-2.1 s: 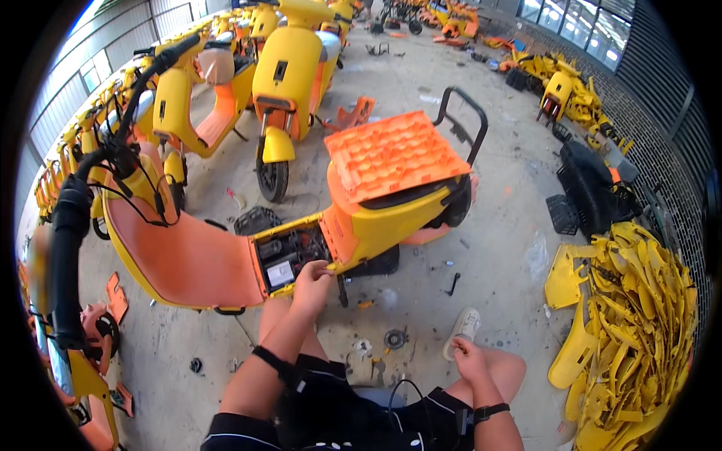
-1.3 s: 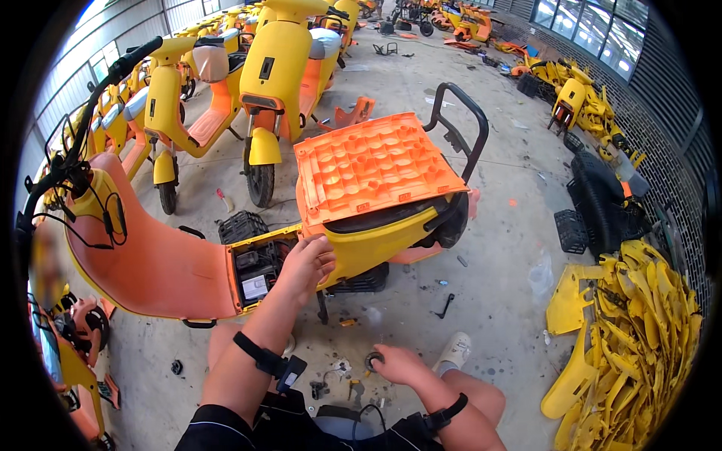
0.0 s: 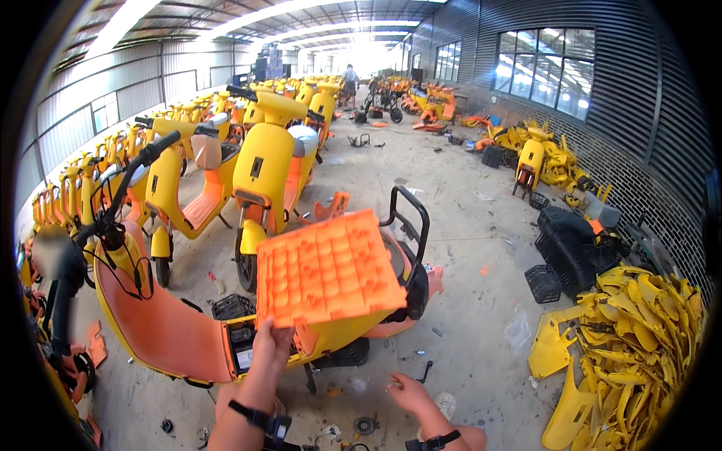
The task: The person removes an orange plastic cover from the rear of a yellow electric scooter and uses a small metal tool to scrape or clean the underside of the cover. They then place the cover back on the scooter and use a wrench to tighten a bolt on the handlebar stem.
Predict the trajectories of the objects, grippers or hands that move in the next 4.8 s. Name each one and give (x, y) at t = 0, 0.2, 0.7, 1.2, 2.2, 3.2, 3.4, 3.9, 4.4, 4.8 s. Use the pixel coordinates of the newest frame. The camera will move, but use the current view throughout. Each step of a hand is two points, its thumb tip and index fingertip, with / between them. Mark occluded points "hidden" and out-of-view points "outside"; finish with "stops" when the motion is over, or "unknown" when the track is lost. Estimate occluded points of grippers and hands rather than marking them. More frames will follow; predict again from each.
orange ribbed plastic cover: (327, 271) (342, 318) (348, 332) (344, 321) (341, 330) (346, 337) (347, 338) (351, 338) (350, 338) (345, 330)
small metal hand tool: hidden hidden hidden hidden (412, 361) (410, 371) (409, 371) (409, 375) (407, 373) (418, 369)
left hand: (274, 316)/(283, 310) (279, 355)/(289, 345) (286, 365)/(297, 357) (282, 353)/(295, 346) (320, 368)/(320, 358) (326, 364)/(305, 359) (328, 364)/(306, 359) (328, 363)/(310, 355) (327, 362)/(311, 354) (314, 361)/(316, 355)
right hand: (391, 385)/(395, 375) (420, 371)/(416, 365) (427, 375)/(428, 363) (412, 365)/(420, 350) (404, 379)/(413, 364) (402, 383)/(412, 367) (400, 383)/(410, 367) (402, 380)/(410, 368) (402, 379)/(410, 366) (413, 366)/(420, 354)

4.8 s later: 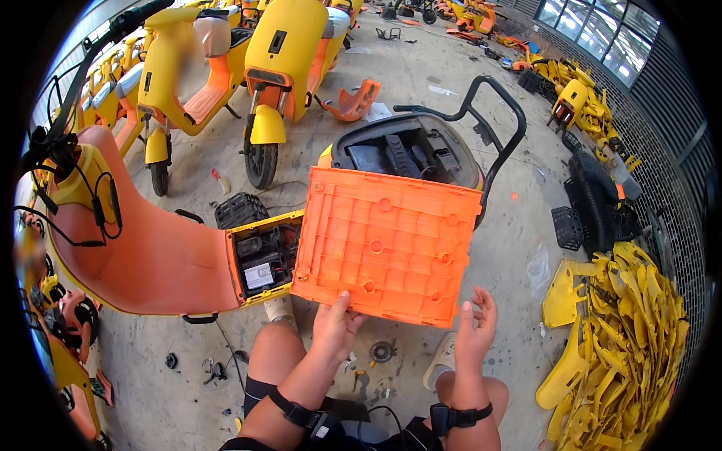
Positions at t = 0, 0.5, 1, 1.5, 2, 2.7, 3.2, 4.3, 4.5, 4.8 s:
small metal hand tool: (475, 311) (394, 301) (389, 298) (383, 301) (381, 301) (392, 302) (387, 303) (389, 300) (383, 295) (381, 295)
left hand: (346, 292)/(346, 282) (355, 295)/(357, 284) (357, 295)/(358, 281) (359, 296)/(360, 283) (363, 297)/(361, 285) (364, 299)/(364, 285) (367, 300)/(365, 288) (357, 299)/(355, 282) (352, 300)/(354, 282) (351, 300)/(351, 281)
right hand: (470, 307)/(479, 292) (402, 313)/(402, 302) (397, 306)/(395, 301) (385, 311)/(386, 305) (379, 313)/(383, 307) (387, 314)/(395, 320) (382, 314)/(385, 320) (393, 307)/(397, 307) (389, 301)/(396, 304) (392, 300)/(398, 301)

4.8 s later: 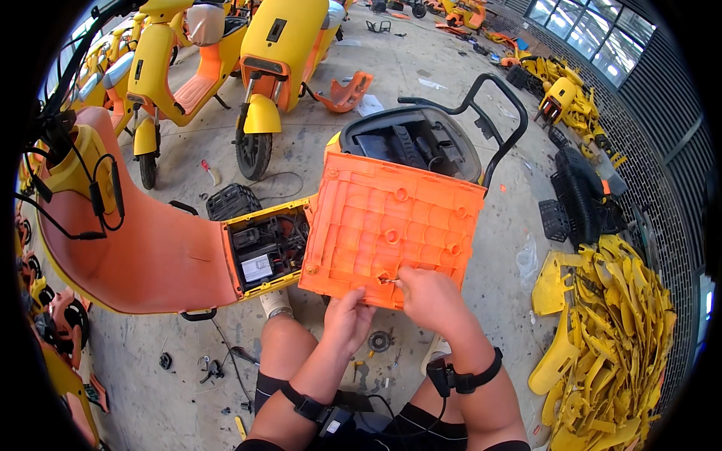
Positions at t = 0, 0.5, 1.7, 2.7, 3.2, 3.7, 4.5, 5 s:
orange ribbed plastic cover: (391, 233) (391, 231) (388, 230) (394, 234) (398, 230) (391, 245) (404, 281) (410, 286)
left hand: (360, 289)/(359, 269) (363, 291)/(355, 267) (364, 293)/(352, 270) (365, 294)/(354, 267) (365, 292)/(354, 267) (359, 303)/(352, 275) (375, 318)/(378, 301) (378, 324)/(384, 310)
right hand: (403, 286)/(409, 287) (395, 297)/(398, 297) (388, 310)/(391, 310) (384, 296)/(395, 302) (378, 290)/(390, 301) (366, 297)/(374, 306) (376, 318)/(376, 319) (378, 322)/(381, 329)

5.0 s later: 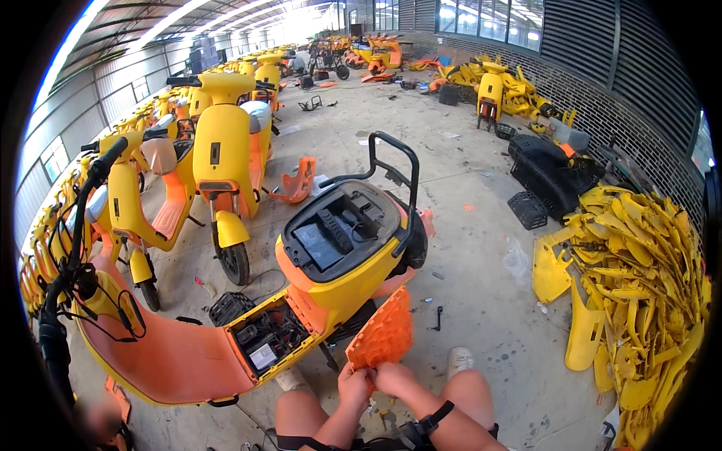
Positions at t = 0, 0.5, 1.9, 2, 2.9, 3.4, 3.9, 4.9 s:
orange ribbed plastic cover: (384, 333) (382, 332) (378, 327) (378, 328) (373, 330) (361, 335) (319, 291) (346, 220)
left hand: (368, 372)/(368, 358) (368, 370)/(368, 356) (362, 368)/(360, 355) (363, 370)/(362, 356) (362, 372)/(356, 358) (339, 375)/(329, 355) (288, 346)/(285, 324) (320, 265)/(336, 260)
right hand: (370, 371)/(379, 376) (370, 368)/(380, 375) (367, 368)/(378, 374) (367, 368)/(378, 375) (364, 370)/(374, 376) (381, 366)/(393, 378) (479, 305)/(467, 314) (465, 311)/(455, 321)

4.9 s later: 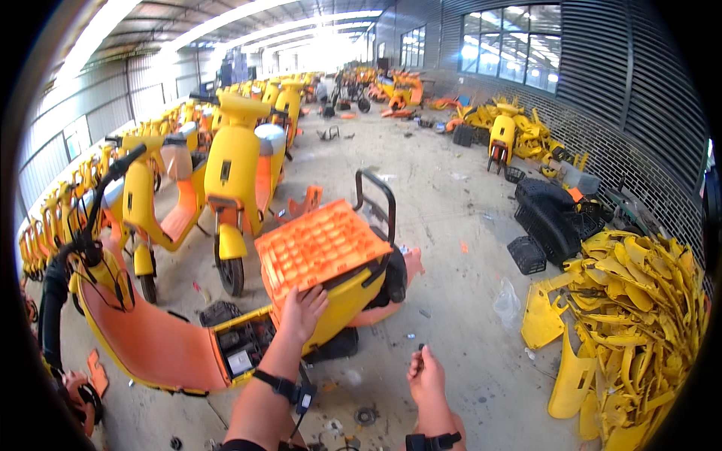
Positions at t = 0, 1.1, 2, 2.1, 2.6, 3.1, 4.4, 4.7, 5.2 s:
orange ribbed plastic cover: (320, 247) (299, 253) stops
small metal hand tool: (421, 350) (396, 342) (402, 327) (404, 325) (404, 330) (407, 331) (421, 381) (372, 384) (355, 382)
left hand: (294, 285)/(310, 283) (300, 308)/(309, 318) (351, 234)/(345, 225) (352, 233)/(346, 226) (350, 230)/(346, 226) (377, 235)/(369, 226) (295, 406)/(285, 388) (348, 378)/(342, 356) (351, 393)/(343, 376)
right hand: (426, 346)/(415, 355) (401, 339)/(391, 349) (406, 325)/(396, 335) (407, 323)/(397, 333) (407, 327)/(397, 337) (411, 329)/(401, 339) (425, 374)/(413, 383) (376, 379)/(368, 387) (357, 382)/(354, 390)

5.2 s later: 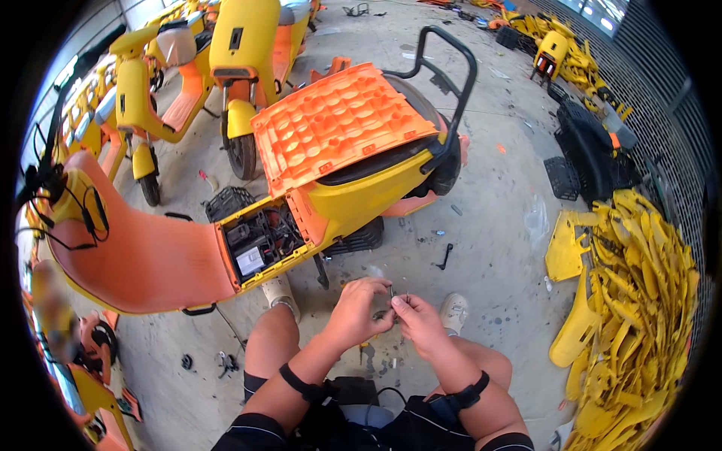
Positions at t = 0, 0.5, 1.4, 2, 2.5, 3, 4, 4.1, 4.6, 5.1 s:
orange ribbed plastic cover: (341, 126) (341, 126) (324, 216) (336, 236) (359, 255) (361, 259) stops
small metal hand tool: (396, 299) (411, 283) (464, 256) (472, 255) (392, 286) (361, 297) stops
left hand: (390, 313)/(384, 291) (314, 218)/(315, 206) (257, 249)/(273, 235) (267, 241)/(280, 237) (297, 248)/(317, 251) (306, 251)/(325, 253) stops
right hand: (399, 299)/(393, 308) (414, 276)/(409, 282) (472, 249)/(464, 254) (477, 254)/(467, 257) (385, 290)/(386, 282) (359, 301)/(362, 295) stops

